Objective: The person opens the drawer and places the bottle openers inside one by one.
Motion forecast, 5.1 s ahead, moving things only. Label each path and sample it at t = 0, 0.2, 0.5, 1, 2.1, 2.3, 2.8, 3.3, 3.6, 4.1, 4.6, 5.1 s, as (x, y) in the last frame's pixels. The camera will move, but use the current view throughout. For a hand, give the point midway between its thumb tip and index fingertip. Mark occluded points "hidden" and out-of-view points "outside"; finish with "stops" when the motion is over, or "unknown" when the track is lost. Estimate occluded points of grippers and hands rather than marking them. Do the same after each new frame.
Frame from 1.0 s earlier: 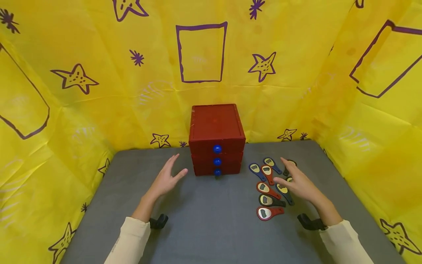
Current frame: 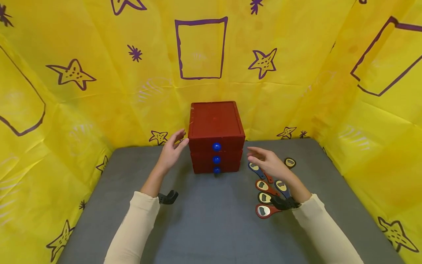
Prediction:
red drawer with blue knob: (217, 145) (217, 145) (217, 145) (216, 146) (217, 153) (218, 157) (220, 166) stops
right hand: (246, 154) (238, 153) (226, 152) (213, 150) (214, 167) (216, 175) (218, 193) (216, 198) (216, 199) (222, 202) (261, 196) (293, 186)

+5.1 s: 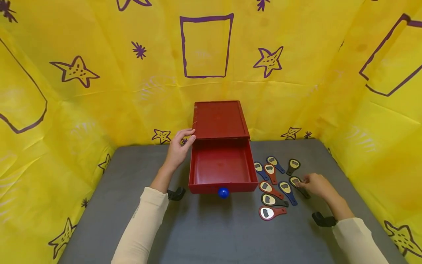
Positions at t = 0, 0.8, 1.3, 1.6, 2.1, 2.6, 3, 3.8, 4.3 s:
black bottle opener: (299, 186) (299, 186) (300, 184) (299, 170) (287, 144) (258, 133) (233, 140) (210, 167) (211, 174)
right hand: (299, 187) (307, 196) (306, 194) (307, 180) (294, 152) (266, 142) (242, 149) (217, 173) (217, 179)

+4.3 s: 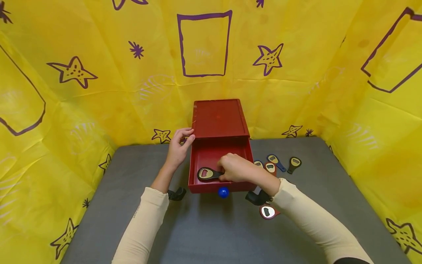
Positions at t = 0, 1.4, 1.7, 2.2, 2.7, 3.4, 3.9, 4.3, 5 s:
black bottle opener: (293, 164) (293, 164) (293, 164) (293, 164) (293, 165) (293, 165) (294, 163) (295, 161) (296, 146)
right hand: (217, 179) (284, 134) (292, 144) (297, 168) (297, 171) (295, 168) (298, 169) (298, 169) (298, 151)

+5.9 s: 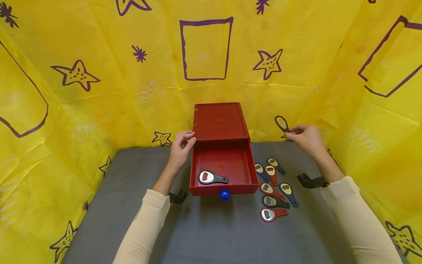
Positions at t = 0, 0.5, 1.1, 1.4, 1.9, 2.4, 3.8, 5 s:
black bottle opener: (284, 127) (271, 122) (247, 127) (234, 135) (221, 149) (220, 160) (223, 166) (223, 167)
right hand: (287, 133) (275, 130) (252, 135) (238, 143) (226, 156) (224, 166) (223, 167) (268, 149)

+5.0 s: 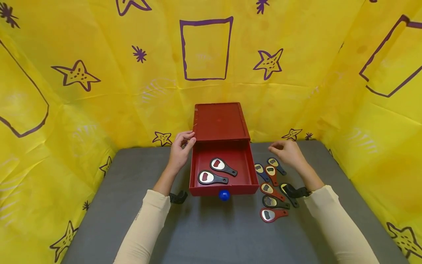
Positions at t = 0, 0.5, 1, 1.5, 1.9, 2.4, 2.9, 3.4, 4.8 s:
blue bottle opener: (276, 165) (276, 165) (276, 164) (276, 164) (278, 159) (280, 146) (279, 134) (274, 125) (257, 121)
right hand: (269, 149) (284, 169) (284, 172) (281, 172) (283, 168) (283, 152) (283, 141) (278, 133) (261, 131)

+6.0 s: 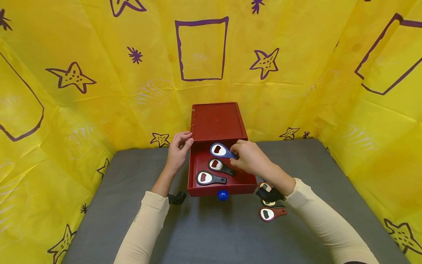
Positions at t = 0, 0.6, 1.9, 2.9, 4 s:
right hand: (229, 158) (232, 160) (234, 164) (232, 216) (219, 201)

